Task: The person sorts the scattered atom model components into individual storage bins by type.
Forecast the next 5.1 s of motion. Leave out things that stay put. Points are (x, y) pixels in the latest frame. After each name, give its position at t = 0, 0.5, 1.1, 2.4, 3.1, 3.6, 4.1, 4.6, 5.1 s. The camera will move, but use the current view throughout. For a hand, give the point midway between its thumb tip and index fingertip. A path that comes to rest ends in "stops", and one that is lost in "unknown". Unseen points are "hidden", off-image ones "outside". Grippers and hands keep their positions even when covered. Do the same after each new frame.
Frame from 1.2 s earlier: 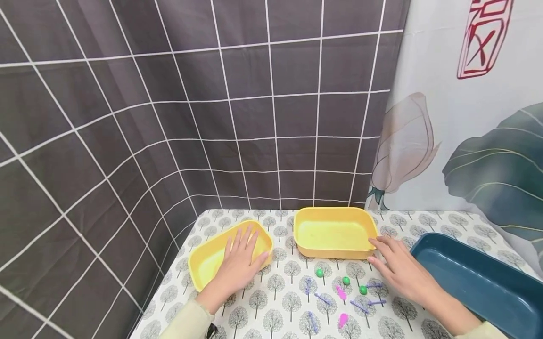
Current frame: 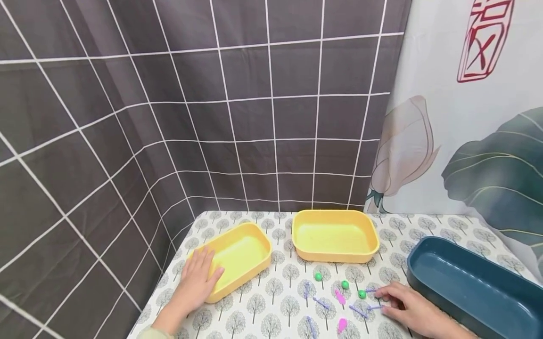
purple plastic bond stick: (375, 307) (376, 307) (374, 310) (353, 279) (320, 266) (289, 252) (261, 246) (247, 243) (243, 245)
right hand: (382, 306) (383, 310) (385, 311) (361, 283) (329, 267) (299, 255) (269, 248) (255, 245) (255, 239)

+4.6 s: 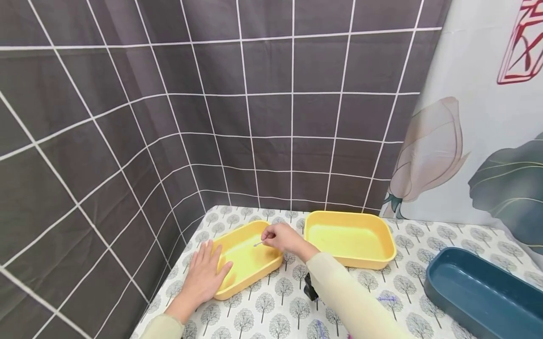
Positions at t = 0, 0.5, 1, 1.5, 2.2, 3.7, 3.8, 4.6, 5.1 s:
purple plastic bond stick: (387, 299) (387, 299) (387, 299) (387, 299) (387, 299) (386, 298) (386, 297) (376, 283) (362, 271)
right hand: (266, 244) (266, 237) (298, 245) (336, 258) (381, 286) (396, 304) (397, 304) (387, 290) (371, 276)

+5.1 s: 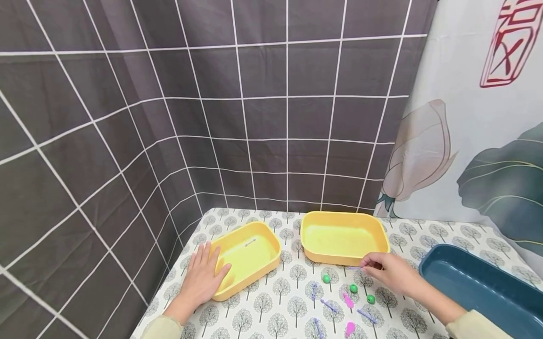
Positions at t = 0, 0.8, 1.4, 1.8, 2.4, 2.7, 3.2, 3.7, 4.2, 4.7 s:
purple plastic bond stick: (357, 268) (322, 251) (297, 244) (283, 242) (263, 243) (254, 243) (257, 243) (243, 251) stops
right hand: (366, 273) (331, 254) (305, 246) (292, 244) (270, 245) (263, 246) (261, 241) (275, 240) (295, 246) (315, 255)

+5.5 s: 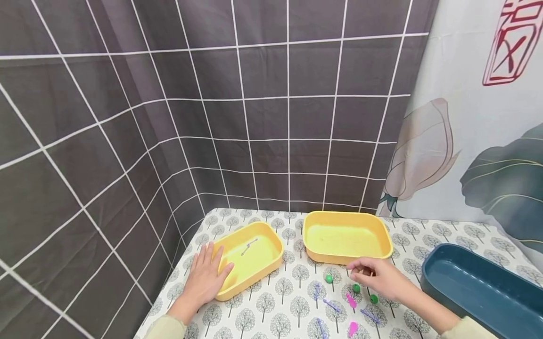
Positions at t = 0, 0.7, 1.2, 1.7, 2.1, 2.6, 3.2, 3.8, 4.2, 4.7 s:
purple plastic bond stick: (369, 316) (369, 316) (369, 316) (369, 316) (369, 315) (369, 316) (370, 314) (362, 295) (351, 286) (332, 270)
right hand: (353, 275) (370, 301) (378, 315) (381, 323) (380, 326) (381, 325) (382, 320) (371, 299) (361, 288) (340, 273)

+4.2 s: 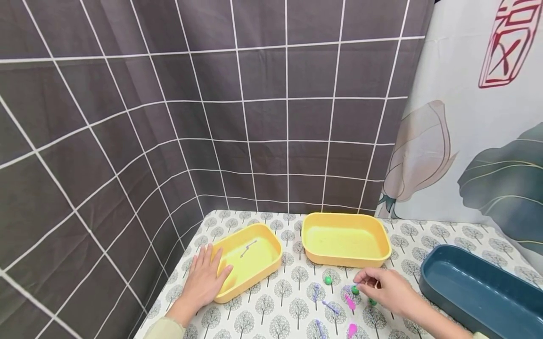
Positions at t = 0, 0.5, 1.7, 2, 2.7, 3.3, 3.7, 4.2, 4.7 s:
purple plastic bond stick: (350, 287) (331, 271) (276, 249) (263, 244) (254, 242) (258, 261) (258, 261) (258, 261) hidden
right hand: (360, 289) (339, 274) (284, 251) (271, 246) (263, 240) (280, 247) (303, 258) (328, 278) (338, 307)

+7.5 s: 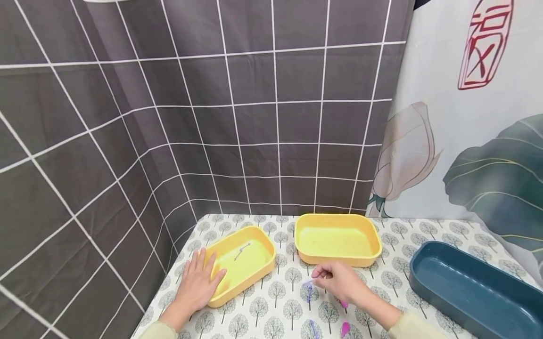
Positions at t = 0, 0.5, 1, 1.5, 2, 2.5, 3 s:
purple plastic bond stick: (309, 282) (283, 261) (261, 250) (252, 244) stops
right hand: (317, 285) (292, 263) (268, 251) (259, 244) (257, 241) (273, 242) (287, 258)

